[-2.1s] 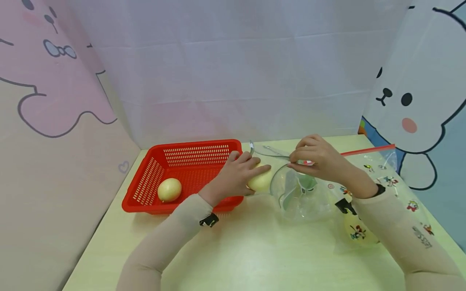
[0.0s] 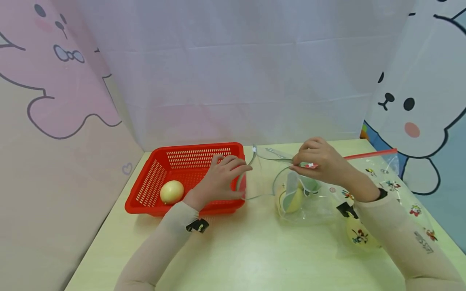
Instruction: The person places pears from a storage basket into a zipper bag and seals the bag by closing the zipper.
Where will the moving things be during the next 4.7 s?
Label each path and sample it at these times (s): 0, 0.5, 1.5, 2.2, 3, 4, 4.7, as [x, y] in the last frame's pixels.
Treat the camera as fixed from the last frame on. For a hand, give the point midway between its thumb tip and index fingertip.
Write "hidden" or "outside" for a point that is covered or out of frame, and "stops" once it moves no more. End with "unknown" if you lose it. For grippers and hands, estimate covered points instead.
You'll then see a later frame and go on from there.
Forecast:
pale yellow pear: [172, 192] [172, 192] [175, 190] [180, 178] [219, 169] [258, 186] [262, 188]
left hand: [246, 180] [211, 178] [174, 191] [181, 178] [220, 170] [261, 189] [260, 191]

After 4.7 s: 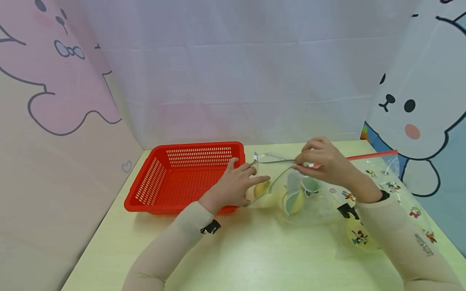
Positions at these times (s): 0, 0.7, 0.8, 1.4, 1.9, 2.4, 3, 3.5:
clear zipper bag with green seal: [295, 188] [293, 187] [293, 187] [291, 187] [290, 187] [289, 187] [282, 175] [274, 164]
pale yellow pear: [293, 201] [293, 201] [293, 201] [293, 201] [293, 201] [293, 201] [296, 207] [284, 205]
pale yellow pear: [264, 188] [278, 191] [278, 191] [278, 191] [278, 191] [278, 191] [276, 189] [267, 183]
pale yellow pear: [310, 185] [310, 185] [310, 185] [310, 185] [310, 185] [310, 185] [300, 185] [288, 183]
left hand: [260, 190] [261, 188] [260, 187] [248, 190] [240, 195] [240, 191] [236, 160] [241, 138]
right hand: [295, 170] [294, 170] [293, 170] [294, 169] [296, 169] [300, 168] [307, 153] [308, 137]

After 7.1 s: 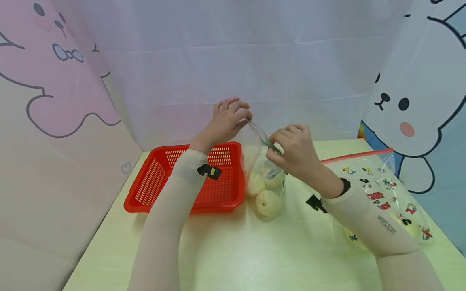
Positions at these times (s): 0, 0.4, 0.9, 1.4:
clear zipper bag with green seal: hidden [266, 170] [273, 168] [275, 165]
pale yellow pear: hidden [270, 203] [286, 199] [293, 191]
pale yellow pear: hidden [255, 186] [262, 192] [268, 194]

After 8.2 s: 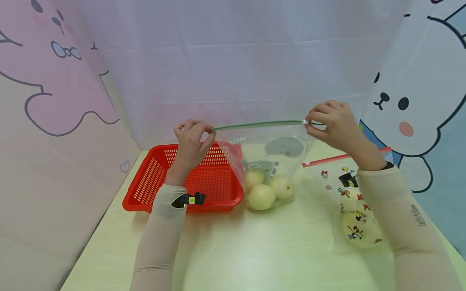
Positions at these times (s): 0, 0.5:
right hand: [306, 124] [319, 127]

